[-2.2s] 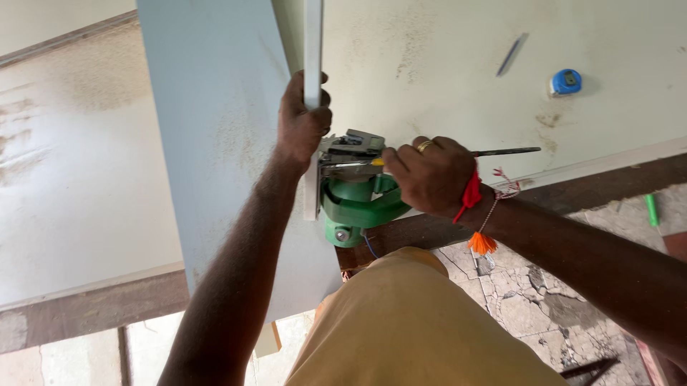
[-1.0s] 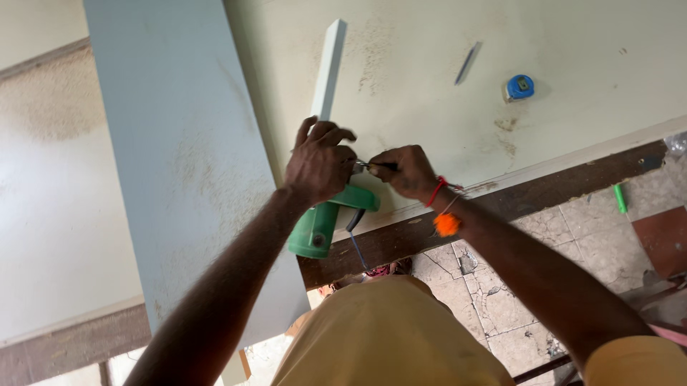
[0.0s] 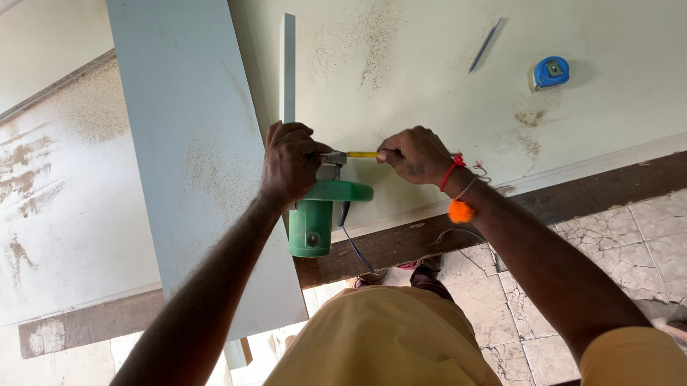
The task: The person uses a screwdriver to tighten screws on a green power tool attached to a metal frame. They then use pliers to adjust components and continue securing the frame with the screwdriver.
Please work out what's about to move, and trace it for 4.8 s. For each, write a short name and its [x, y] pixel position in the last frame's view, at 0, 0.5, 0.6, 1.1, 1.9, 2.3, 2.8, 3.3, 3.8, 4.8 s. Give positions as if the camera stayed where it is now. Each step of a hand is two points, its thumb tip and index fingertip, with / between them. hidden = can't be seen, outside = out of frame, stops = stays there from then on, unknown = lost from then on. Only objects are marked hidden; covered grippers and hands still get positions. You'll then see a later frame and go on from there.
yellow-handled screwdriver: [374, 155] [383, 158] [381, 153] [377, 152] [378, 147] [377, 148] [372, 151] [399, 150] [373, 162] [358, 159]
left hand: [325, 152]/[329, 149] [324, 155]/[322, 148] [324, 157]/[323, 150] [321, 155]/[320, 151] [297, 165]/[295, 156] [303, 165]/[299, 154] [295, 166]/[296, 159] [288, 170]/[286, 164] [303, 173]/[293, 161] [289, 167]/[291, 163]
right hand: [380, 156]/[384, 160] [385, 160]/[393, 171] [391, 154]/[392, 157] [390, 154]/[388, 153] [372, 153]/[379, 147] [373, 149]/[373, 142] [368, 150]/[370, 146] [382, 160]/[380, 146] [352, 163]/[350, 163] [345, 162]/[347, 159]

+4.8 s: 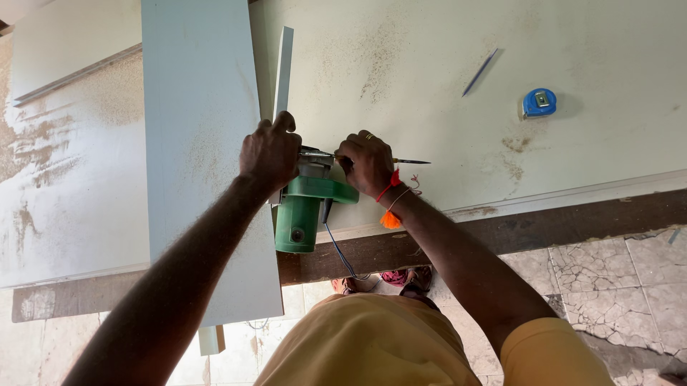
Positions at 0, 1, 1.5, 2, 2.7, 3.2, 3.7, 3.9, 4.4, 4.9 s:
green power saw with metal guide bar: [307, 189] [306, 187] [304, 188] [310, 189] [314, 184] [313, 184] [313, 184] [311, 182] [322, 164] [326, 159]
yellow-handled screwdriver: [354, 159] [360, 158] [357, 160] [374, 169] [368, 175] [358, 173] [356, 174] [348, 169] [384, 193] [372, 184]
left hand: [288, 159]/[290, 155] [283, 164]/[285, 155] [279, 160]/[286, 154] [302, 170]/[270, 125] [298, 170]/[279, 137] [301, 171]/[283, 136] [297, 174]/[284, 142] [299, 172]/[278, 140] [319, 187]/[289, 144] [314, 170]/[293, 135]
right hand: [342, 160]/[344, 157] [359, 158]/[357, 155] [358, 157]/[361, 160] [368, 164]/[365, 161] [366, 170]/[357, 168] [348, 172]/[354, 185] [351, 175]/[342, 172] [349, 169]/[336, 164] [388, 194]/[370, 182] [377, 187]/[362, 173]

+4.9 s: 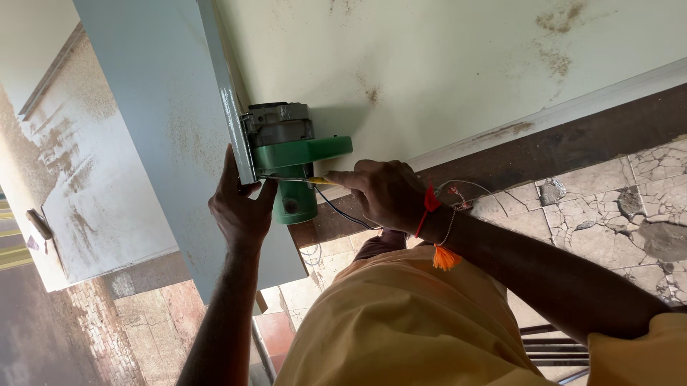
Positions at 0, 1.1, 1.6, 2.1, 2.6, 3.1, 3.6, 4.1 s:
green power saw with metal guide bar: [284, 154] [291, 160] [295, 164] [283, 151] [286, 152] [280, 153] [283, 152] [286, 157]
yellow-handled screwdriver: [341, 182] [349, 187] [350, 204] [359, 183] [355, 184] [354, 183] [357, 184] [373, 129]
left hand: [274, 173]/[232, 142] [265, 199]/[238, 148] [294, 192]/[297, 193] [290, 184]/[296, 193] [303, 196]/[265, 187] [279, 181]/[282, 183] [280, 180]/[284, 185] [311, 200]/[265, 195]
right hand: [349, 184]/[326, 172] [349, 192]/[351, 185] [353, 202]/[347, 195] [375, 188]/[369, 179] [365, 183]/[365, 183] [365, 186]/[364, 181] [364, 185]/[363, 181] [361, 162]/[363, 149]

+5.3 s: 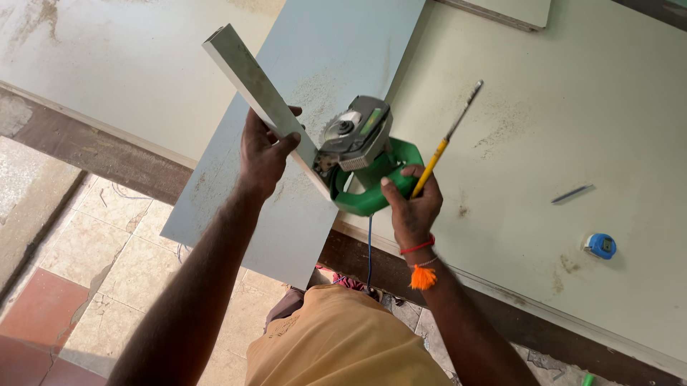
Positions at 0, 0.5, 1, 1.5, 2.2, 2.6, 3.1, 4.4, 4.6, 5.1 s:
green power saw with metal guide bar: [363, 161] [352, 150] [358, 151] [354, 149] [346, 153] [352, 158] [369, 152] [363, 145] [364, 147] [356, 154]
yellow-handled screwdriver: [433, 163] [392, 167] [504, 221] [419, 194] [411, 198] [419, 182] [402, 176] hidden hidden [374, 172]
left hand: [294, 139]/[277, 109] [273, 133]/[263, 114] [282, 140]/[280, 119] [282, 136]/[274, 114] [281, 147]/[282, 129] [295, 151]/[292, 125] [290, 143]/[283, 123] [369, 166]/[374, 141] [380, 166]/[385, 147] [379, 174]/[391, 157]
right hand: [384, 180]/[402, 173] [412, 171]/[420, 142] [489, 225]/[489, 218] [427, 189]/[418, 194] [410, 195]/[405, 198] [422, 160]/[416, 171] [428, 179]/[441, 182] [384, 155]/[388, 155] [383, 157]/[385, 152] [389, 165]/[386, 164]

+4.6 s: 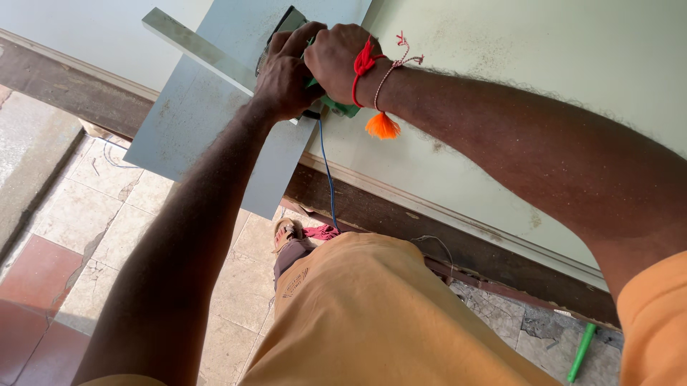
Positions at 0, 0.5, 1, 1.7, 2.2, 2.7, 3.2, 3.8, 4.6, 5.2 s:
green power saw with metal guide bar: [313, 66] [305, 80] [293, 81] [288, 79] [293, 88] [298, 88] [298, 91] [303, 91] [286, 100] [287, 88]
yellow-handled screwdriver: hidden [324, 90] [333, 80] [335, 86] [335, 113] [324, 135] [334, 130] [346, 115] [339, 120] [335, 122]
left hand: [330, 86]/[335, 63] [330, 100]/[342, 81] [334, 93]/[336, 82] [322, 100]/[316, 39] [296, 139]/[269, 103] [302, 127]/[271, 110] [305, 126]/[273, 112] [308, 127]/[276, 111] [307, 121]/[299, 115] [294, 111]/[289, 111]
right hand: [333, 77]/[335, 70] [339, 83]/[336, 81] [349, 69]/[355, 64] [348, 81]/[350, 78] [345, 112]/[350, 105] [349, 134]/[348, 130] [351, 133]/[354, 126] [358, 114]/[361, 106] [353, 121]/[359, 119] [348, 134]/[357, 133]

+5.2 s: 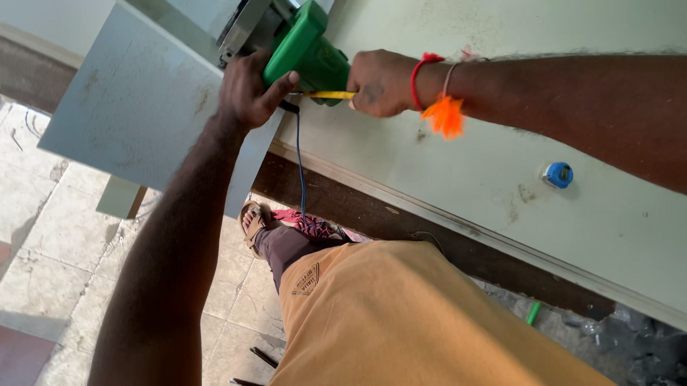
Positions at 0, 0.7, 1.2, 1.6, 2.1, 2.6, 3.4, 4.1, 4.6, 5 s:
green power saw with metal guide bar: [288, 48] [291, 23] [316, 24] [313, 31] [316, 43] [333, 43] [339, 42] [335, 44] [328, 29] [331, 43]
yellow-handled screwdriver: [339, 95] [353, 99] [358, 87] [347, 95] [333, 95] [344, 95] [354, 89] [327, 100] [334, 87] [347, 92]
left hand: [297, 77]/[286, 76] [316, 80]/[295, 71] [328, 79]/[308, 72] [325, 81]/[308, 78] [323, 86]/[308, 78] [326, 80]/[314, 77] [327, 77]/[312, 80] [328, 83]/[312, 80] [329, 78]/[314, 73] [313, 115]/[325, 101]
right hand: [354, 110]/[362, 110] [370, 101]/[365, 105] [378, 111]/[377, 104] [363, 110]/[374, 116] [351, 110]/[359, 114] [335, 103]/[339, 107] [339, 104]/[344, 108] [333, 104]/[334, 122] [348, 94]/[352, 104] [356, 92]/[355, 101]

